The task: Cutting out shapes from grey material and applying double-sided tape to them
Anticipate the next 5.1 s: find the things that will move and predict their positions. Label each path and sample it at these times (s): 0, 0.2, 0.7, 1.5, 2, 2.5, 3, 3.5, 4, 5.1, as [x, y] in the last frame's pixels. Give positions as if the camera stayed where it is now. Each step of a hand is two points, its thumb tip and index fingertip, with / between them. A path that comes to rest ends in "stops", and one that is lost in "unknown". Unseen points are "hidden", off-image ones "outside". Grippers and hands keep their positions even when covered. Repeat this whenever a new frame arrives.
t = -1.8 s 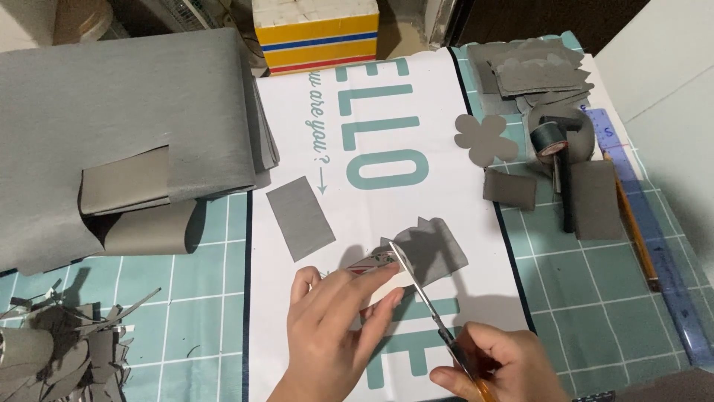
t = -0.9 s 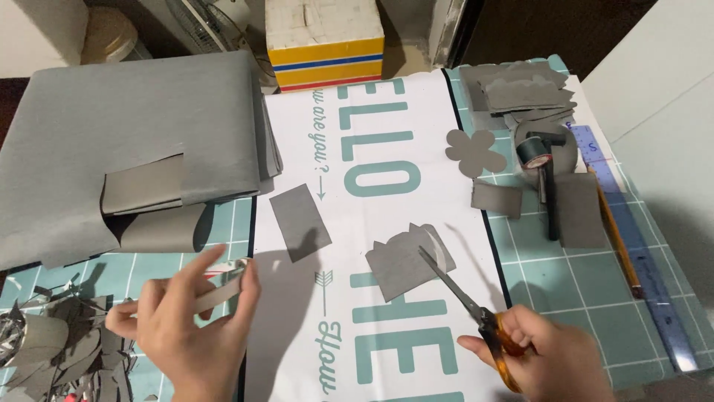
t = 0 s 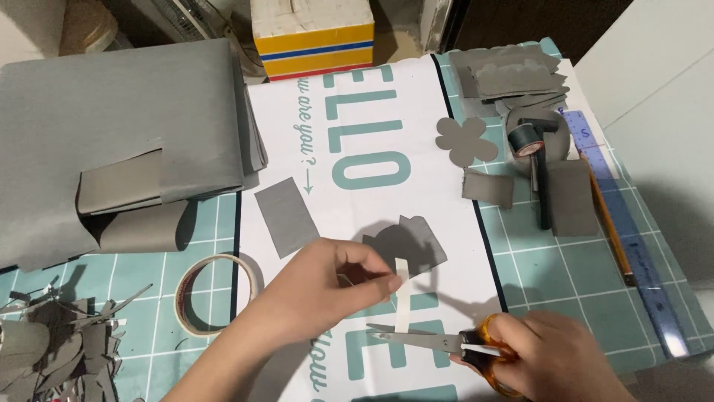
orange-handled scissors: [457, 344] [457, 343] [468, 325] [447, 327] [444, 325] [443, 326] [443, 329] [461, 322] [449, 336] [432, 318]
long white tape strip: [402, 295] [404, 294] [386, 223] [384, 229] [382, 227] [381, 226] [383, 229] [375, 224] [377, 221] [389, 234]
left hand: [398, 283]/[392, 298] [410, 283]/[398, 295] [378, 231]/[379, 222] [381, 235]/[381, 229] [379, 235]/[379, 227] [378, 236]/[378, 227] [380, 236]/[380, 227] [367, 229]/[368, 215] [367, 229]/[373, 217] [383, 243]/[369, 188]
right hand: [473, 365]/[504, 351] [473, 364]/[502, 347] [453, 368]/[464, 357] [433, 359]/[451, 360] [432, 357]/[452, 360] [433, 365]/[467, 364] [430, 366]/[463, 367] [449, 357]/[466, 361] [438, 366]/[461, 364] [419, 349]/[433, 350]

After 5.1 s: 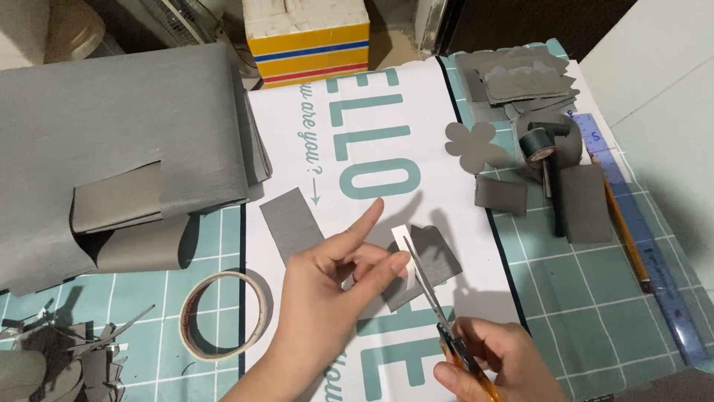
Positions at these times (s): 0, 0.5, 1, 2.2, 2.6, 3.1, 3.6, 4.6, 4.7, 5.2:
orange-handled scissors: [446, 332] [444, 327] [442, 326] [436, 316] [449, 325] [456, 345] [458, 362] [573, 291] stops
long white tape strip: [406, 252] [411, 260] [409, 260] [410, 266] [412, 294] [414, 317] [420, 343] [446, 272] [443, 270] [431, 266]
short white tape strip: hidden hidden hidden hidden hidden [414, 228] [421, 247] [401, 210] [400, 208] [377, 216]
left hand: [400, 262]/[383, 203] [413, 272]/[400, 211] [412, 277]/[389, 200] [406, 270]/[381, 194] [369, 247]/[288, 139] [408, 335]/[403, 198] [400, 333]/[411, 208] [392, 274]/[368, 177] [394, 274]/[370, 179] [399, 275]/[360, 185]
right hand: [434, 364]/[448, 365] [431, 358]/[454, 366] [425, 356]/[448, 367] [419, 342]/[433, 359] [441, 368]/[462, 331] [461, 386]/[490, 369] outside/[483, 383] [506, 275]/[491, 257] [485, 265]/[463, 276] [459, 266]/[460, 273]

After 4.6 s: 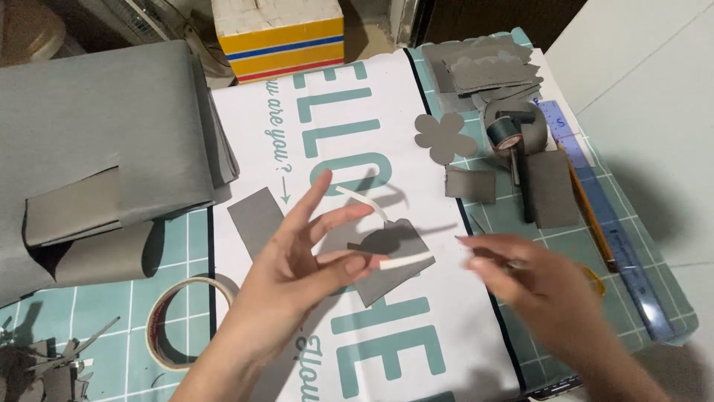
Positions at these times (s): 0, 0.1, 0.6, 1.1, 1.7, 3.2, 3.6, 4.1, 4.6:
orange-handled scissors: [552, 279] [552, 279] [552, 279] [552, 279] [552, 279] [552, 279] [552, 279] [528, 269] [537, 299]
long white tape strip: [406, 260] [408, 260] [401, 257] [397, 269] [397, 270] [393, 278] [396, 272] stops
short white tape strip: [361, 201] [361, 200] [343, 209] hidden hidden [286, 224] [321, 225] [373, 227] [379, 247]
left hand: [354, 266]/[327, 170] [356, 266]/[330, 172] [367, 267]/[325, 179] [367, 282]/[303, 190] [373, 283]/[308, 186] [376, 288]/[297, 206] [329, 273]/[256, 214] [350, 229]/[365, 225] [379, 268]/[379, 240]
right hand: [473, 261]/[461, 245] [453, 252]/[432, 264] [429, 255]/[431, 262] [422, 262]/[429, 267] [416, 263]/[426, 262] [415, 256]/[441, 233] [441, 257]/[465, 266] [555, 309]/[565, 269] [561, 337]/[566, 300]

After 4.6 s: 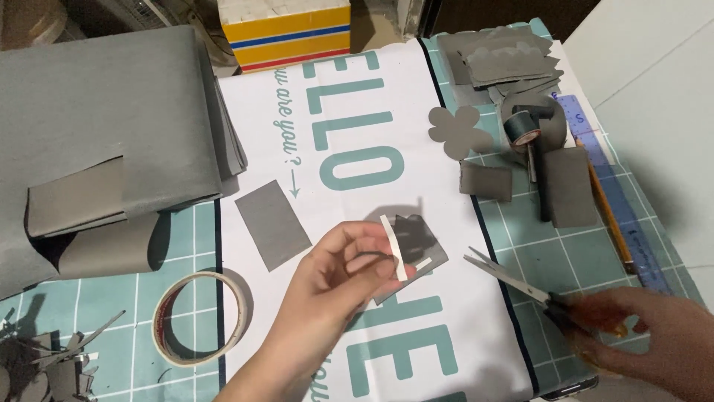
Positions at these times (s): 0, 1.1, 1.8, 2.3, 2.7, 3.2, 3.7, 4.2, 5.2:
orange-handled scissors: [549, 300] [523, 336] [520, 336] [540, 270] [527, 263] stops
short white tape strip: [394, 247] [426, 280] [420, 286] [378, 249] [392, 254] [431, 292] [420, 284] [423, 267] [427, 241]
short white tape strip: hidden hidden [429, 265] [395, 260] [395, 259] [393, 258] [400, 250] [391, 259] [391, 259]
left hand: [394, 269]/[394, 239] [419, 317]/[410, 231] [414, 313]/[410, 230] [367, 264]/[363, 204] [373, 263]/[372, 205] [407, 295]/[412, 221] [413, 283]/[412, 281] [290, 228]/[305, 248] [382, 282]/[405, 270]
right hand: [573, 340]/[579, 302] [522, 374]/[549, 364] [526, 372]/[562, 360] [547, 308]/[566, 264] [559, 298]/[570, 247] [440, 277]/[435, 282] [426, 278]/[426, 285] [461, 231]/[465, 238] [429, 242]/[428, 242]

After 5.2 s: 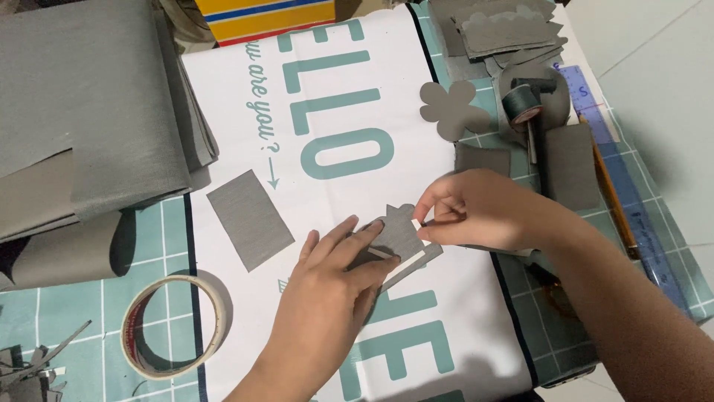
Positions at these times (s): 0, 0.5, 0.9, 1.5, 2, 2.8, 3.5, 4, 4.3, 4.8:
short white tape strip: [379, 254] [379, 254] [379, 254] [379, 254] [379, 254] [373, 254] [390, 256] [405, 257] [410, 254] [391, 238]
left hand: [372, 279]/[397, 265] [375, 278]/[398, 266] [377, 277]/[398, 264] [375, 282]/[399, 264] [382, 275]/[386, 259] [368, 287]/[355, 244] [370, 288]/[353, 243] [377, 258]/[404, 268] [398, 279]/[408, 280] [375, 259]/[377, 259]
right hand: [422, 234]/[422, 233] [425, 243]/[424, 229] [424, 242]/[426, 230] [419, 231]/[426, 208] [396, 205]/[406, 204] [376, 262]/[381, 248] [387, 242]/[381, 237] [409, 241]/[402, 232] [414, 243]/[410, 235] [438, 211]/[434, 214]

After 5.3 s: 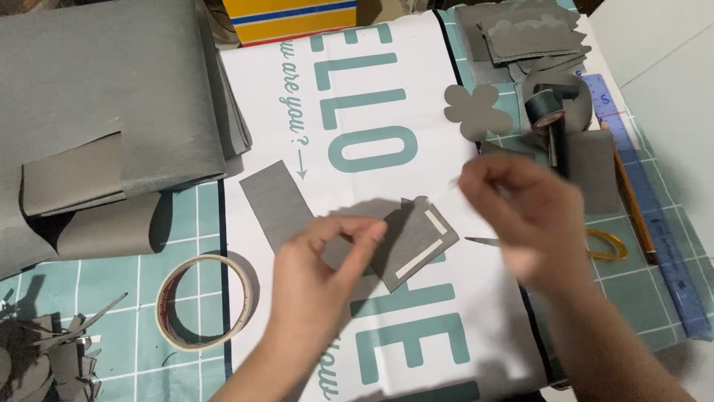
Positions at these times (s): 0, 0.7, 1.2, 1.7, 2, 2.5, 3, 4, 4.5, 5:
grey cutout with scalloped edge: [411, 241] [411, 241] [411, 241] [411, 241] [411, 241] [411, 241] [420, 246] [392, 244] [381, 231] [381, 218]
short white tape strip: [435, 222] hidden hidden hidden hidden hidden [438, 224] [398, 208] hidden hidden
short white tape strip: [444, 191] [381, 262] [384, 264] [382, 263] [381, 260] [380, 261] [380, 267] [380, 285] hidden hidden
left hand: [376, 233]/[380, 232] [364, 257]/[367, 239] [378, 259]/[370, 238] [388, 263]/[358, 239] [386, 264]/[357, 237] [350, 252]/[362, 244] [416, 261]/[400, 202] [376, 229]/[376, 218] [385, 234]/[396, 229] [386, 236]/[398, 223]
right hand: [465, 188]/[464, 178] [378, 249]/[386, 253] [385, 247]/[387, 251] [379, 249]/[384, 247] [378, 246]/[387, 237] [392, 287]/[389, 239] [476, 161]/[488, 159] [413, 206]/[424, 197] [408, 212]/[417, 209] [405, 216]/[408, 212]

